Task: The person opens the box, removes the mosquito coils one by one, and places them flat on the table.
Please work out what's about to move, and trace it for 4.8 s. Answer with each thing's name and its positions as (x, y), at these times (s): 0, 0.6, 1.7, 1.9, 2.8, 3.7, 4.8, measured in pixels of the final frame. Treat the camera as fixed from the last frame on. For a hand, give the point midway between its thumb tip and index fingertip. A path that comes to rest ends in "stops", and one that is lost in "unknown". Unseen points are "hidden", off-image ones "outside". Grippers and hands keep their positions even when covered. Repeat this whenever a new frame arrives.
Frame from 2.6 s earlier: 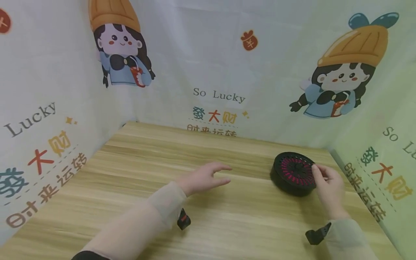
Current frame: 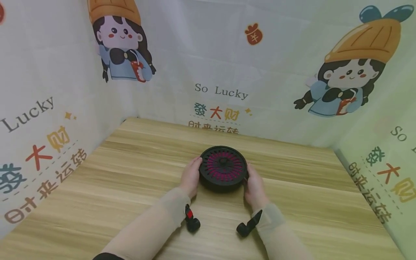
black slotted lid: (224, 164) (220, 167) (222, 168) (222, 168) (222, 167) (189, 151) (165, 159)
left hand: (198, 155) (195, 158) (214, 157) (216, 160) (217, 159) (185, 142) (164, 150)
right hand: (236, 158) (236, 164) stops

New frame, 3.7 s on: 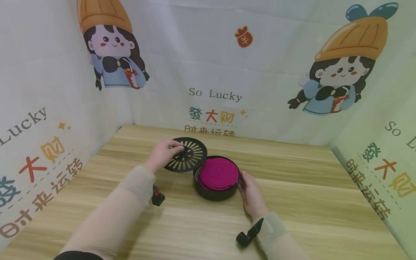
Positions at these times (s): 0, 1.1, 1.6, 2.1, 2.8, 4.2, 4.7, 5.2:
black slotted lid: (185, 155) (161, 164) (159, 165) stops
left hand: (181, 146) (160, 156) (158, 156) (167, 151) (188, 162) unknown
right hand: (234, 169) (232, 170) (232, 170) (232, 170) (232, 170) (235, 158) (226, 158) (225, 159)

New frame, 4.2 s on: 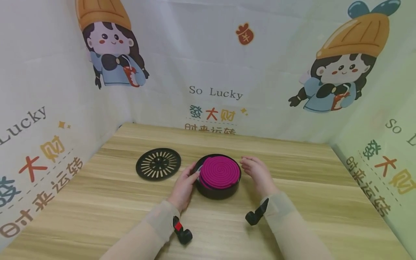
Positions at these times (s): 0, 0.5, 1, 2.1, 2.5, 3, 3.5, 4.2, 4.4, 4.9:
pink mosquito coil: (220, 171) (220, 170) (221, 170) (220, 169) (220, 169) (220, 170) (222, 168) (234, 159) (242, 157) (256, 156)
right hand: (236, 156) (226, 156) (226, 157) (225, 156) (225, 157) (225, 159) (227, 158) (239, 152) (245, 151) (259, 152)

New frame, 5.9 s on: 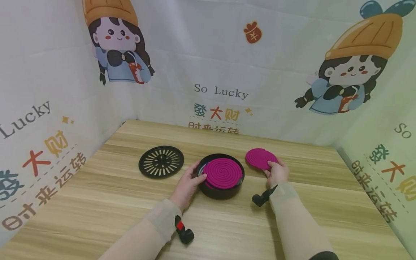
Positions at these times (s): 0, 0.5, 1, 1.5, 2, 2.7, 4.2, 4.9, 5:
right hand: (264, 157) (262, 157) (260, 159) (263, 159) (263, 160) (244, 155) (228, 157) stops

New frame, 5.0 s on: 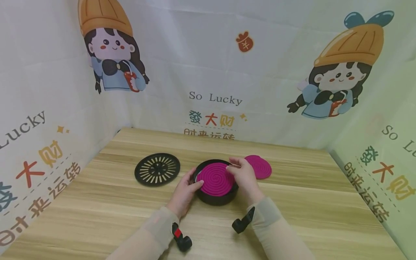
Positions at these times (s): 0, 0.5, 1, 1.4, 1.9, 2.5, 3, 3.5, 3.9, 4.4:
pink mosquito coil: (216, 179) (215, 178) (215, 179) (215, 178) (215, 178) (216, 177) (236, 166) (272, 162) (287, 167) (290, 172)
right hand: (222, 160) (222, 162) (219, 163) (218, 164) (217, 164) (219, 163) (238, 156) (274, 157) (286, 166) (289, 171)

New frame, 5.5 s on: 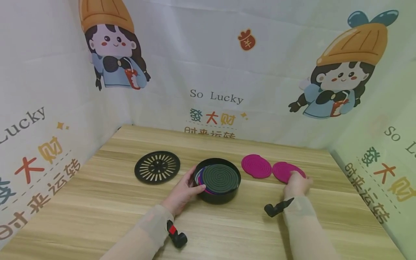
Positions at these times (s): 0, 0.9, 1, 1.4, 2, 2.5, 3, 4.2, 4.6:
right hand: (289, 171) (290, 173) (290, 173) (277, 160) (233, 154) (221, 156) (220, 157) (223, 156) (224, 156)

